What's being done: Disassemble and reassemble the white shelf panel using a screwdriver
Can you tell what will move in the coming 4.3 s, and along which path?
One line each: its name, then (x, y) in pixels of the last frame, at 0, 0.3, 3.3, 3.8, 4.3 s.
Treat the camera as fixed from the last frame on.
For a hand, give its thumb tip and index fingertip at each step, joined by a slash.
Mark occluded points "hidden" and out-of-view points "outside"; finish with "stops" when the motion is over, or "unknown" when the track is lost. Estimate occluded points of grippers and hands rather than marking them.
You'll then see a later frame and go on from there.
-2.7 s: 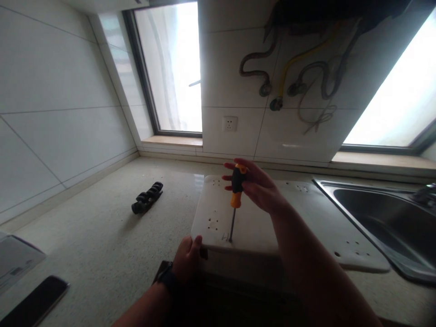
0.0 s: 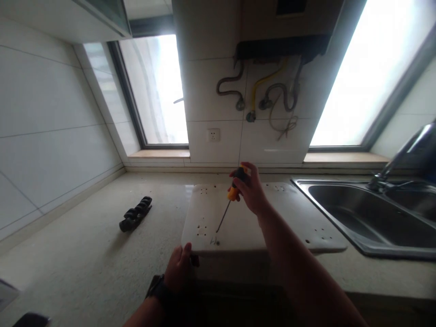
orange and black screwdriver: (233, 193) (332, 219) hidden (338, 257) hidden
white shelf panel: (253, 216) (247, 218) hidden (236, 213) hidden
left hand: (190, 241)/(196, 264) (189, 243)/(192, 261) (145, 232)/(138, 233) (144, 233)/(140, 232) unknown
right hand: (236, 180)/(244, 167) (347, 201)/(352, 201) unknown

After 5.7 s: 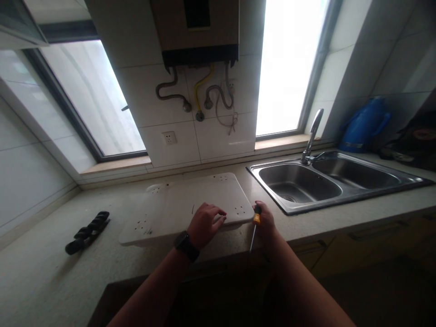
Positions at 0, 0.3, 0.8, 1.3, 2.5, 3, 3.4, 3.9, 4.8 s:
orange and black screwdriver: (256, 221) (257, 221) (256, 221) (257, 220) (226, 194) (207, 194) stops
white shelf panel: (191, 207) (191, 207) (190, 207) (189, 208) (177, 209) stops
left hand: (225, 218)/(227, 216) (223, 219)/(226, 217) (218, 227)/(224, 213) (178, 244)/(191, 230) (161, 257)/(169, 242) (164, 258)/(170, 244) (166, 260)/(170, 247) (166, 261)/(171, 252) (165, 260)/(169, 256)
right hand: (258, 200)/(257, 206) (257, 201)/(258, 206) (257, 202)/(257, 206) (262, 203)/(259, 206) (231, 185)/(234, 170) (213, 186)/(203, 170) (208, 183)/(200, 169) (212, 180)/(199, 168) (212, 180)/(203, 169)

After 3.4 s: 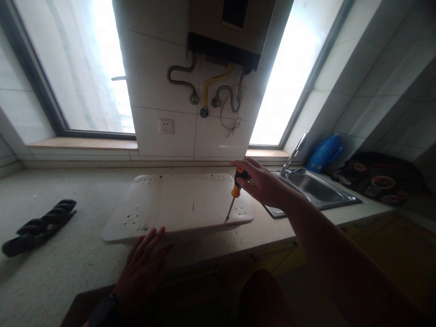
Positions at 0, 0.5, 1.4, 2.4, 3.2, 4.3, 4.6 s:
left hand: (167, 260)/(174, 246) (167, 261)/(173, 251) (166, 261)/(171, 256) stops
right hand: (239, 180)/(230, 165) (243, 178)/(229, 164) (241, 178)/(231, 166) (241, 175)/(231, 166) (236, 181)/(240, 173) (236, 180)/(240, 172) (244, 180)/(235, 168)

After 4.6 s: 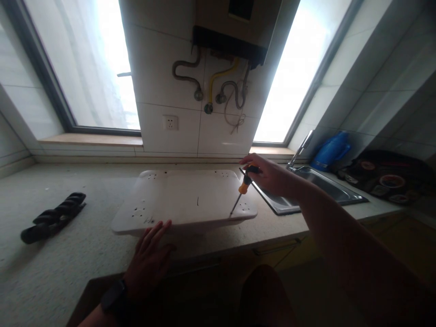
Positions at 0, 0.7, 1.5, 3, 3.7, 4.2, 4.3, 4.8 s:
right hand: (249, 175)/(240, 164) (245, 175)/(237, 158) (243, 177)/(242, 167) (244, 172)/(243, 162) (244, 173)/(246, 167) (249, 176)/(246, 166) (246, 176)/(248, 170) (252, 177)/(242, 165)

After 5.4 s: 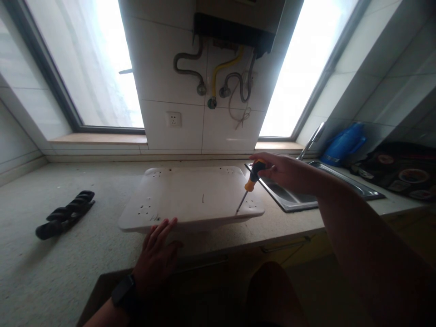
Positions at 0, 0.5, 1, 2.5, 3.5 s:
orange and black screwdriver: (250, 185) (250, 186) (249, 188) (276, 224) (273, 247)
white shelf panel: (195, 197) (195, 197) (195, 197) (198, 196) (207, 214)
right hand: (258, 173)/(248, 159) (255, 173)/(254, 164) (256, 176)/(248, 164) (264, 195)/(263, 201) (262, 249)/(253, 248)

